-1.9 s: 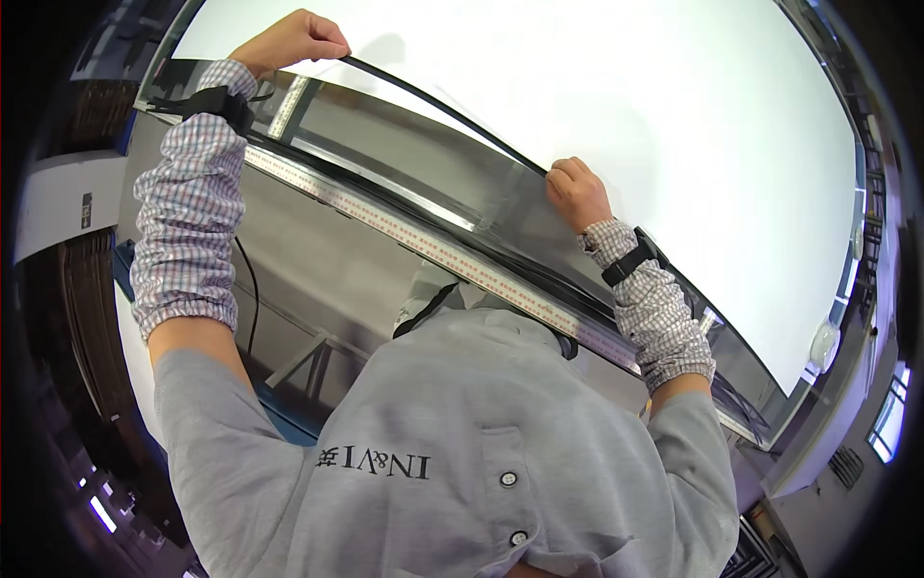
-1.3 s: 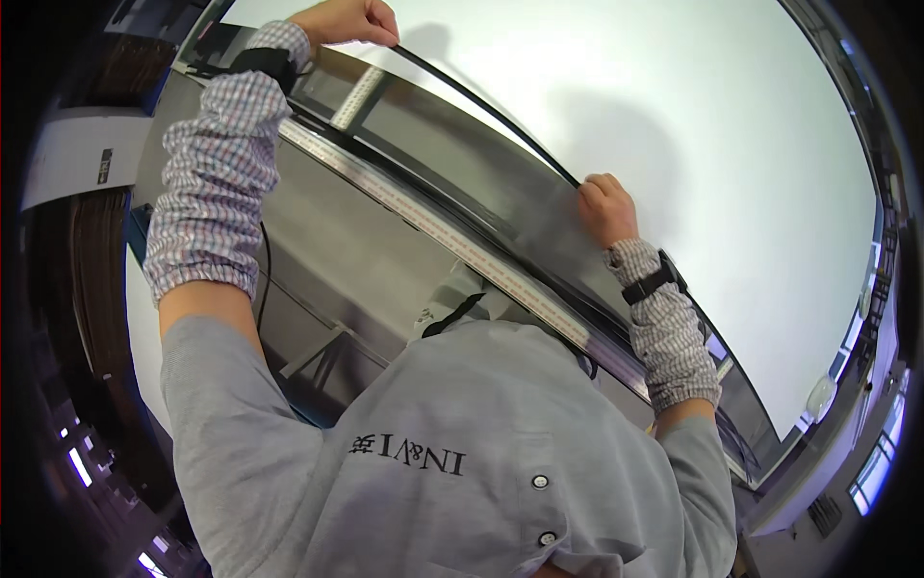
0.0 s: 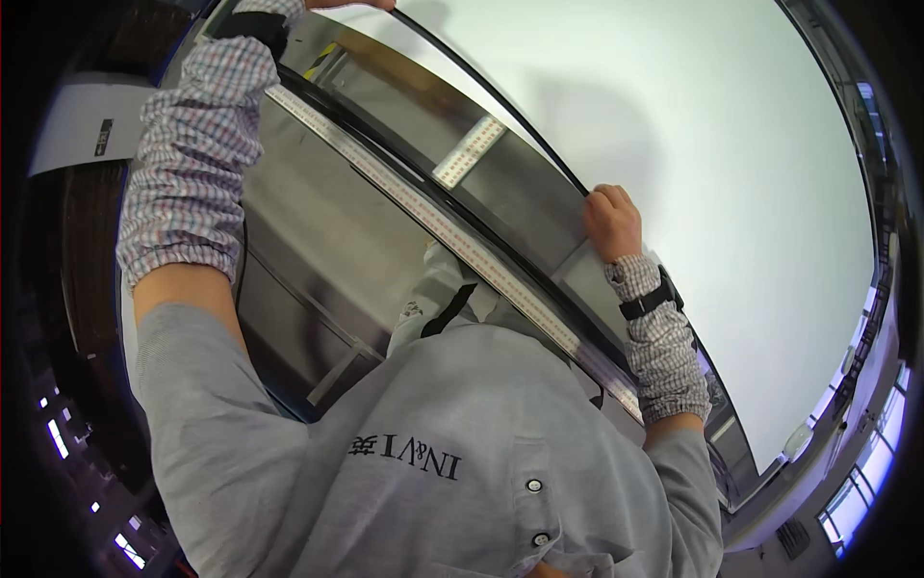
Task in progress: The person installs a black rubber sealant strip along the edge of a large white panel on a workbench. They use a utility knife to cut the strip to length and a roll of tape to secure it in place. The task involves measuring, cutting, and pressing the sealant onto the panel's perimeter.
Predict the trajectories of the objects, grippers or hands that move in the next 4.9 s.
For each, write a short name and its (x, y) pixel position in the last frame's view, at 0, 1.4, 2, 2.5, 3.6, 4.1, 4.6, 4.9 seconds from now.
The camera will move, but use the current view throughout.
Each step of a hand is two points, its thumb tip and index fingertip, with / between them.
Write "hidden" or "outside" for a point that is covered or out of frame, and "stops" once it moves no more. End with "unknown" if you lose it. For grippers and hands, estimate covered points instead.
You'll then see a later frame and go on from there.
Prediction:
black rubber sealant strip: (556, 156) (480, 102) (434, 76) (432, 70) (420, 58) (457, 87) (536, 151) (537, 146)
left hand: (391, 5)/(389, 0) outside outside outside (381, 22)/(384, 22) (412, 47)/(416, 49) (421, 54)/(426, 57) (418, 48)/(418, 48)
right hand: (591, 204)/(593, 203) (509, 131)/(509, 127) (450, 90)/(450, 86) (442, 82)/(442, 78) (426, 66)/(427, 64) (449, 80)/(449, 77) (456, 87)/(455, 79) (456, 84)/(450, 73)

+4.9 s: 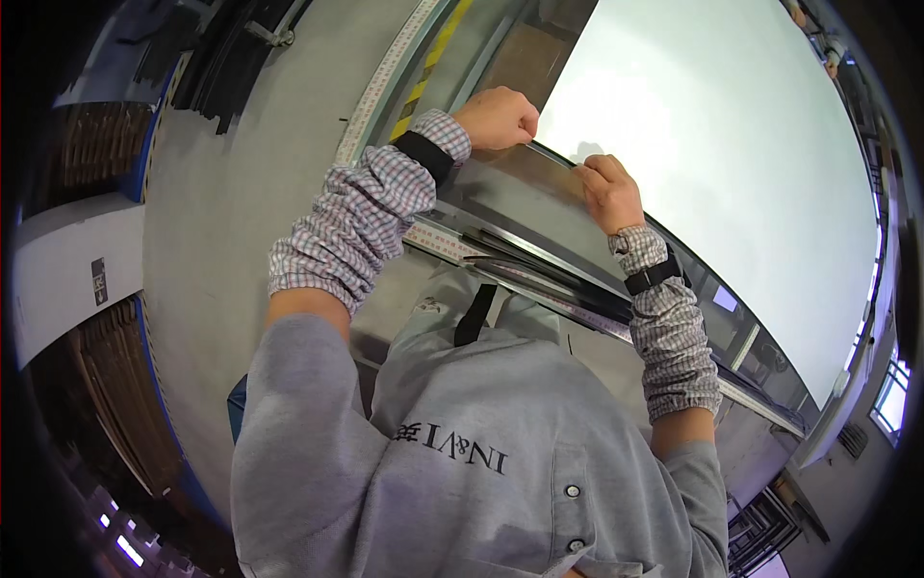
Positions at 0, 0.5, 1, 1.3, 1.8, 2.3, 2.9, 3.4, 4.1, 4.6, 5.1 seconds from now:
black rubber sealant strip: (654, 223) (657, 226) (672, 245) (709, 277) (729, 297) (692, 262) (692, 262) (692, 262) (689, 264) (688, 264) (700, 272)
pink-handled snips: hidden hidden hidden hidden hidden (446, 139) (447, 175) (510, 215) (502, 195) (507, 162) (510, 140)
small white cloth wad: (588, 152) (591, 156) (569, 148) (642, 188) hidden hidden hidden hidden hidden hidden hidden
left hand: (526, 134)/(524, 133) (529, 137)/(528, 136) (510, 135)/(499, 124) (501, 128)/(488, 115) (496, 122)/(479, 112) (400, 134)/(430, 119) (442, 170)/(441, 160) (489, 156)/(506, 129) (516, 142)/(512, 138) stops
right hand: (585, 180)/(578, 169) (587, 188)/(577, 177) (559, 184)/(559, 178) (625, 217)/(626, 215) (661, 396)/(660, 391) (611, 340)/(612, 334) (477, 198)/(479, 204) (515, 201)/(502, 201) (526, 186)/(498, 198) (535, 167)/(508, 179) (527, 164)/(509, 181)

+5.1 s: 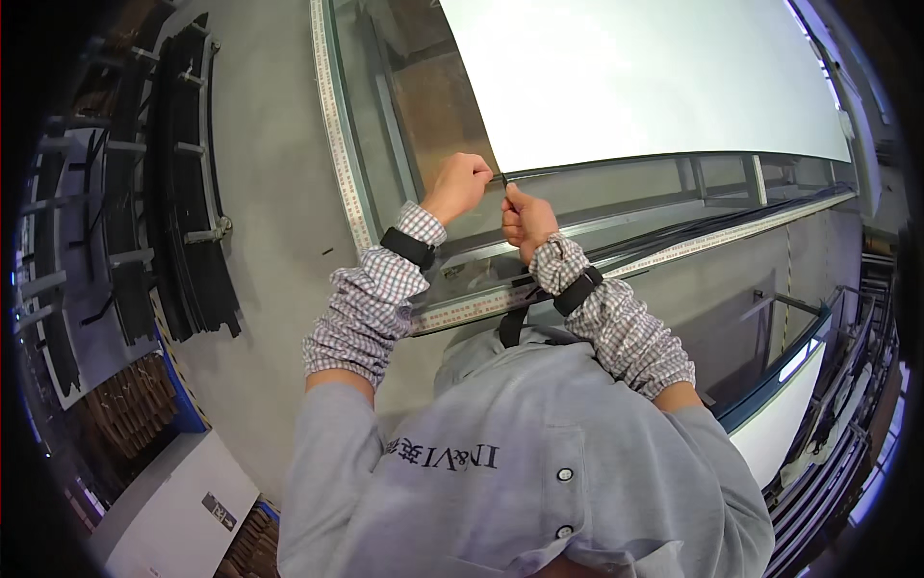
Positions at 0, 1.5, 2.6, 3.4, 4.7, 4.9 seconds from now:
black rubber sealant strip: (679, 153) (694, 152) (697, 152) (700, 154) (689, 154) (689, 154)
pink-handled snips: (507, 189) (490, 209) stops
short black rubber offcut: hidden (524, 155) (475, 149) hidden (498, 156) (497, 157)
left hand: (489, 174)/(485, 174) (527, 165)/(522, 157) (482, 165)/(479, 156) (512, 177)/(505, 171) (489, 172)/(490, 172) (489, 172)/(489, 174)
right hand: (510, 183)/(509, 205) (551, 163)/(551, 158) (547, 158)/(549, 153) (528, 167)/(530, 164) (539, 165)/(533, 161) (538, 164)/(533, 160)

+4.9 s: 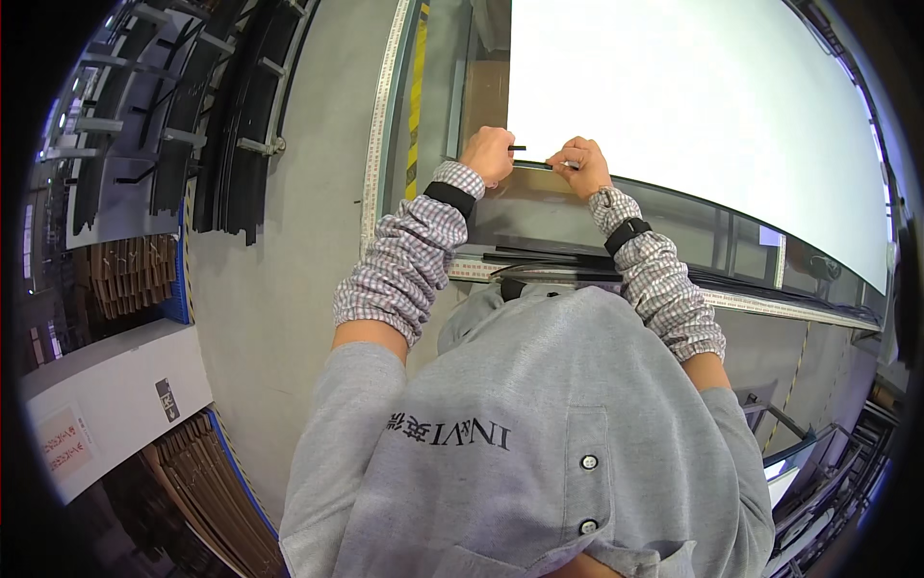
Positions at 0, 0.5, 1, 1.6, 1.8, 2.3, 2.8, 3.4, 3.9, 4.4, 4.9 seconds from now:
black rubber sealant strip: (707, 202) (745, 216) (751, 219) (757, 223) (762, 225) (739, 212) (739, 212) (739, 212) (739, 212) hidden hidden
short black rubber offcut: (517, 147) (511, 152) (516, 149) (525, 151) (520, 147) (411, 262) hidden hidden hidden hidden hidden
left hand: (506, 158)/(506, 160) (511, 162)/(507, 157) (521, 167)/(508, 155) (526, 172)/(516, 154) (529, 169)/(515, 158) (428, 272)/(412, 236) (338, 271)/(335, 227) (263, 194)/(260, 181) (280, 165)/(282, 168) (311, 28)/(311, 34) outside
right hand: (556, 168)/(551, 162) (541, 168)/(552, 165) (538, 169)/(557, 166) (587, 179)/(599, 176) (560, 184)/(570, 179) (419, 250)/(428, 265) (330, 249)/(336, 259) (361, 101)/(361, 106) (355, 71)/(358, 76) outside outside

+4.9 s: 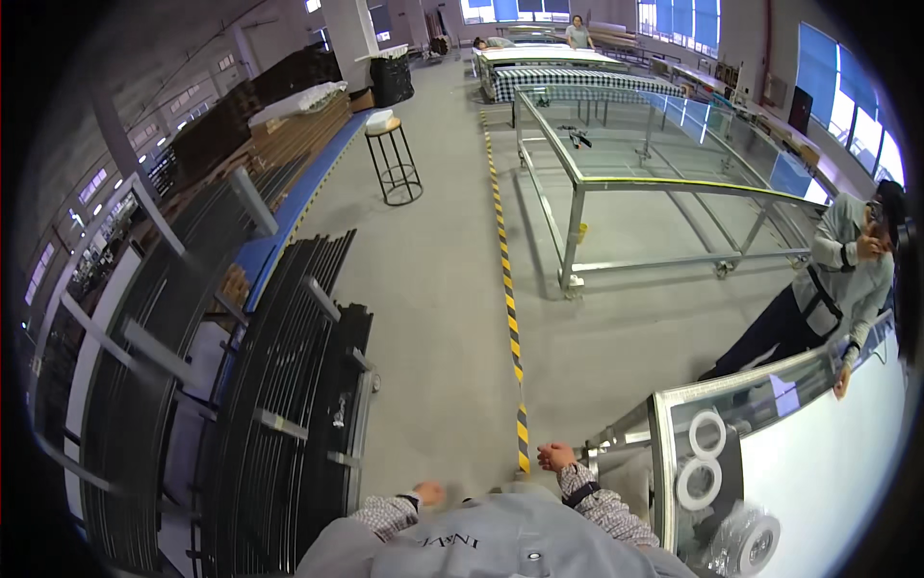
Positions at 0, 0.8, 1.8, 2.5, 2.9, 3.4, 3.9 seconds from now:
black rubber sealant strip: (876, 345) (876, 345) (876, 345) (876, 345) (876, 345) (860, 363) (861, 360)
left hand: (448, 494)/(444, 492) (524, 311)/(510, 316) (750, 227)/(748, 230) (826, 284)/(826, 288) (857, 323)/(857, 326) (859, 360)/(862, 365) (857, 365)/(857, 368)
right hand: (537, 447)/(539, 450) (643, 319)/(642, 322) (762, 265)/(759, 266) (806, 278)/(804, 279) (819, 281)/(818, 284) (834, 297)/(835, 300) (853, 294)/(854, 296)

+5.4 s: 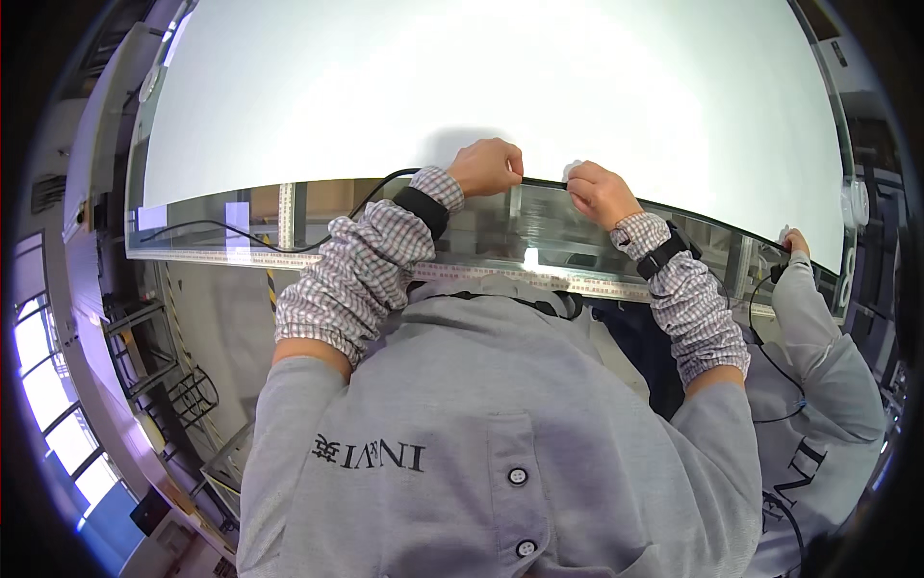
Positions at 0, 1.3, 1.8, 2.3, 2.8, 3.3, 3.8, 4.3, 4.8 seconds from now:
black rubber sealant strip: (543, 184) (459, 179) (447, 181) (377, 182) (302, 187) (243, 195) (212, 198) (167, 216) (156, 207)
small white cloth wad: (572, 169) (517, 159) (509, 159) (461, 155) (387, 155) (331, 161) (294, 164) (284, 168) (241, 167)
left hand: (513, 180)/(512, 178) (431, 165)/(432, 162) (361, 151)/(359, 147) (288, 158)/(285, 156) (260, 165)/(259, 163) (210, 173)/(211, 170) (190, 179)/(191, 177) (141, 195)/(141, 192) (147, 191)/(149, 188)
right hand: (576, 195)/(576, 190) (522, 182)/(520, 177) (518, 179)/(517, 176) (468, 174)/(468, 172) (395, 173)/(391, 170) (340, 178)/(336, 174) (302, 179)/(298, 175) (291, 181)/(284, 179) (248, 181)/(244, 179)

